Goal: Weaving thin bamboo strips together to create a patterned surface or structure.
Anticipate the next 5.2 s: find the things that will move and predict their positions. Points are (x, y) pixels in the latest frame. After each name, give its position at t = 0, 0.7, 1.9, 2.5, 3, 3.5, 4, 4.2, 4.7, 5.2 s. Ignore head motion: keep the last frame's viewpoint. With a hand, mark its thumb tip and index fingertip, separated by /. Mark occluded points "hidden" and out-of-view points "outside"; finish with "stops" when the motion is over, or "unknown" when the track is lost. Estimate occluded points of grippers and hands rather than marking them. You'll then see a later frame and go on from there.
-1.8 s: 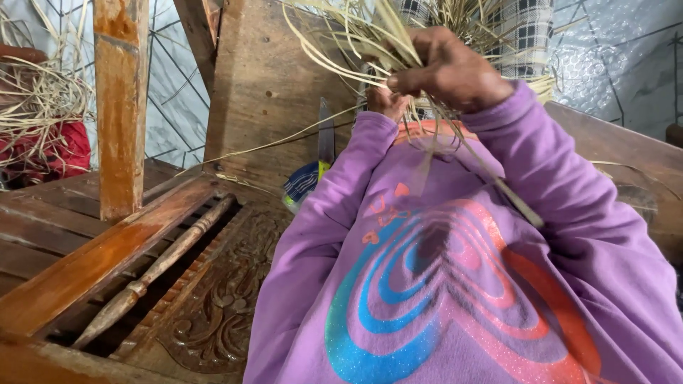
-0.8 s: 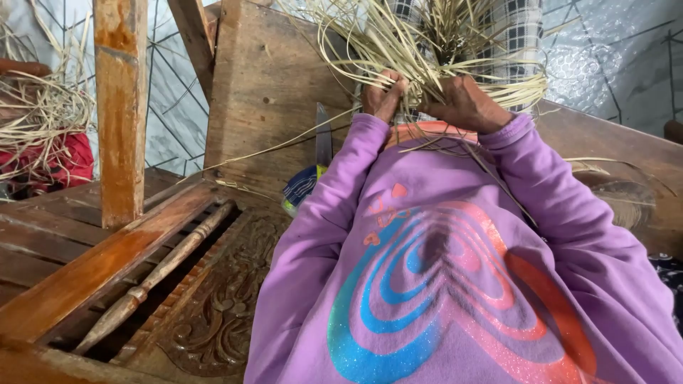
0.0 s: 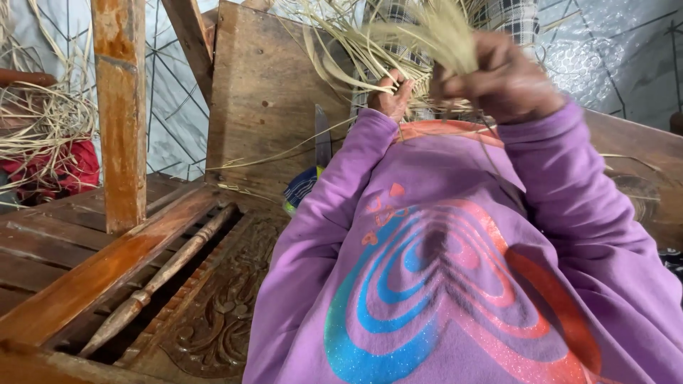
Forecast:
partly woven bunch of thin bamboo strips: (416, 66) (406, 61) (413, 70) (410, 70) (409, 61) (392, 38) (398, 58) stops
left hand: (410, 83)/(399, 76) (411, 93)/(403, 66) (403, 84)/(397, 79) (406, 82)/(397, 77) (410, 88)/(407, 83) (366, 43)/(364, 48) (395, 86)/(394, 78) (397, 85)/(396, 73) (396, 83)/(392, 80) (395, 87)/(393, 86)
right hand: (454, 90)/(447, 79) (415, 84)/(418, 74) (419, 93)/(428, 94) (412, 99)/(417, 103) (400, 67)/(401, 67) (407, 54)/(410, 53) (406, 66)/(407, 73) (401, 74)/(401, 69) (407, 64)/(405, 65) (392, 71)/(393, 66)

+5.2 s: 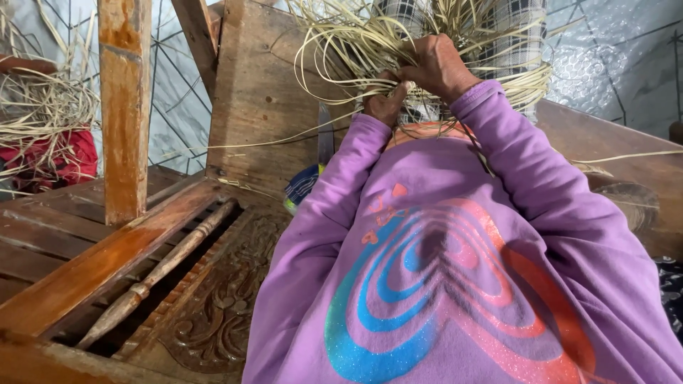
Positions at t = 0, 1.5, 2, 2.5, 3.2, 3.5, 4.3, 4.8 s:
left hand: (403, 86)/(401, 84) (399, 85)/(394, 81) (397, 86)/(394, 84) (394, 76)/(396, 82) (401, 77)/(396, 77) (399, 77)/(395, 75) (402, 79)/(402, 72) (403, 83)/(403, 73)
right hand: (401, 70)/(402, 65) (422, 71)/(421, 76) (395, 65)/(401, 62) (414, 96)/(416, 90) (469, 82)/(448, 54) (421, 78)/(419, 78) (417, 87)/(418, 85) (398, 65)/(403, 67)

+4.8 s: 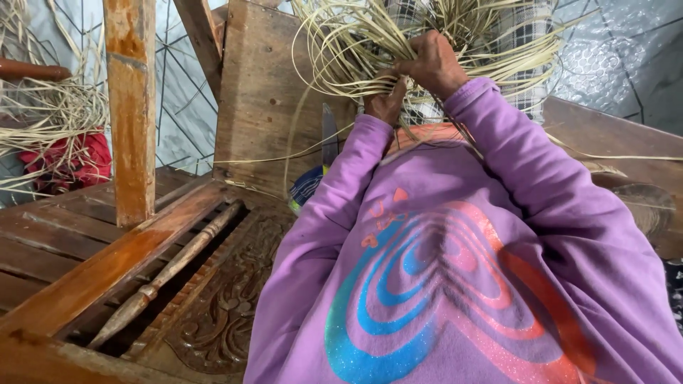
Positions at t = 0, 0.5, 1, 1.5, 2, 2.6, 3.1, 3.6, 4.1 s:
left hand: (402, 81)/(401, 71) (402, 79)/(396, 70) (404, 80)/(403, 76) (409, 77)/(403, 77) (404, 74)/(399, 66) (408, 77)/(395, 71) (397, 78)/(379, 101) (400, 71)/(393, 83) (398, 74)/(386, 67)
right hand: (395, 64)/(400, 65) (409, 59)/(413, 57) (395, 69)/(399, 71) (413, 95)/(412, 92) (424, 52)/(432, 51) (409, 75)/(422, 65) (411, 69)/(408, 57) (424, 34)/(428, 31) (408, 85)/(423, 84)

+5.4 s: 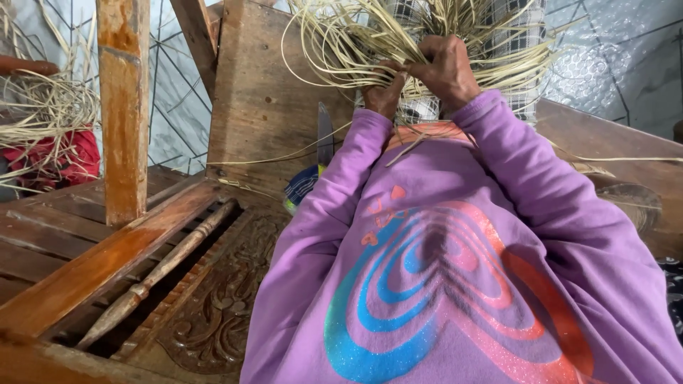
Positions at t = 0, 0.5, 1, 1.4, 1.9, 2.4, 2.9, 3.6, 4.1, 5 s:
partly woven bunch of thin bamboo strips: (408, 55) (400, 54) (406, 48) (403, 51) (406, 52) (409, 54) (404, 54) (415, 57) stops
left hand: (403, 72)/(402, 69) (400, 80)/(397, 74) (406, 74)/(399, 72) (405, 77)/(399, 70) (399, 82)/(404, 70) (405, 76)/(399, 97) (406, 78)/(404, 72) (405, 77)/(396, 82) (414, 82)/(398, 65) (410, 73)/(394, 93)
right hand: (406, 63)/(414, 66) (379, 68)/(376, 60) (416, 48)/(422, 53) (409, 66)/(406, 57) (419, 54)/(415, 46) (414, 33)/(410, 25) (408, 66)/(408, 56) (411, 94)/(421, 94) (421, 108)/(415, 101) (422, 102)/(433, 97)

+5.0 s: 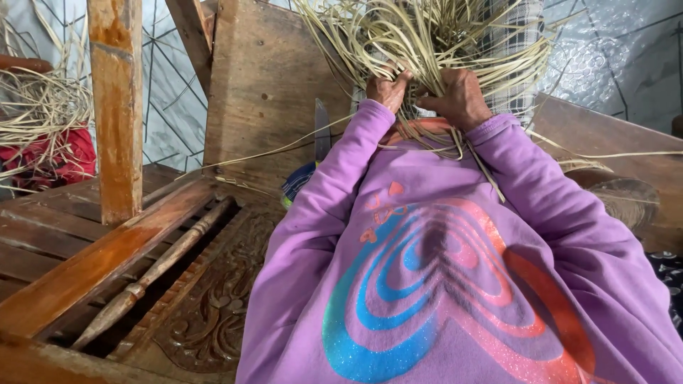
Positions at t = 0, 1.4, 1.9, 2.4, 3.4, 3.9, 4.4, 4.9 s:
partly woven bunch of thin bamboo strips: (418, 58) (414, 46) (414, 45) (413, 50) (427, 54) (422, 54) (419, 49) (421, 48)
left hand: (409, 70)/(393, 91) (402, 76)/(395, 85) (394, 64)/(396, 59) (392, 86)/(404, 86) (414, 74)/(410, 73) (418, 72)/(395, 92) (393, 72)/(402, 61) (412, 76)/(394, 75)
right hand: (421, 100)/(432, 95) (410, 55)/(423, 45) (423, 64)/(427, 62) (425, 65)/(424, 59) (455, 73)/(456, 56) (423, 94)/(430, 95) (420, 62)/(424, 63) (433, 66)/(437, 66)

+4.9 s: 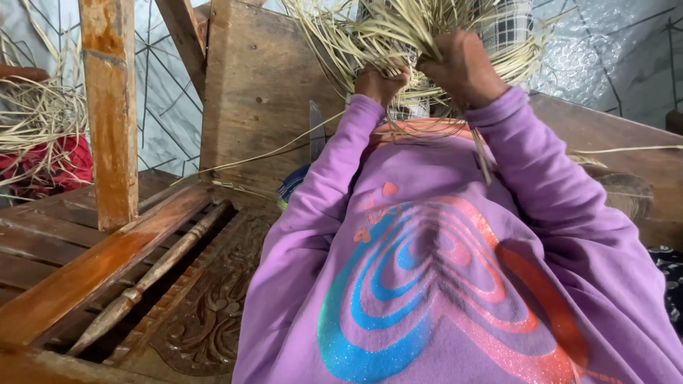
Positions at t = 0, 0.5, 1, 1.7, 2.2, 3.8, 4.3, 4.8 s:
partly woven bunch of thin bamboo strips: (412, 47) (404, 48) (404, 47) (412, 51) (410, 43) (402, 52) (406, 76) (391, 47)
left hand: (404, 75)/(387, 75) (398, 80)/(401, 73) (387, 70)/(394, 62) (405, 76)/(388, 67) (390, 47)/(372, 60) unknown
right hand: (423, 65)/(427, 65) (407, 63)/(412, 57) (407, 56)/(410, 53) (421, 82)/(426, 77) (451, 46)/(460, 18) (396, 92)/(393, 80) (416, 121)/(424, 125) (400, 98)/(406, 91)

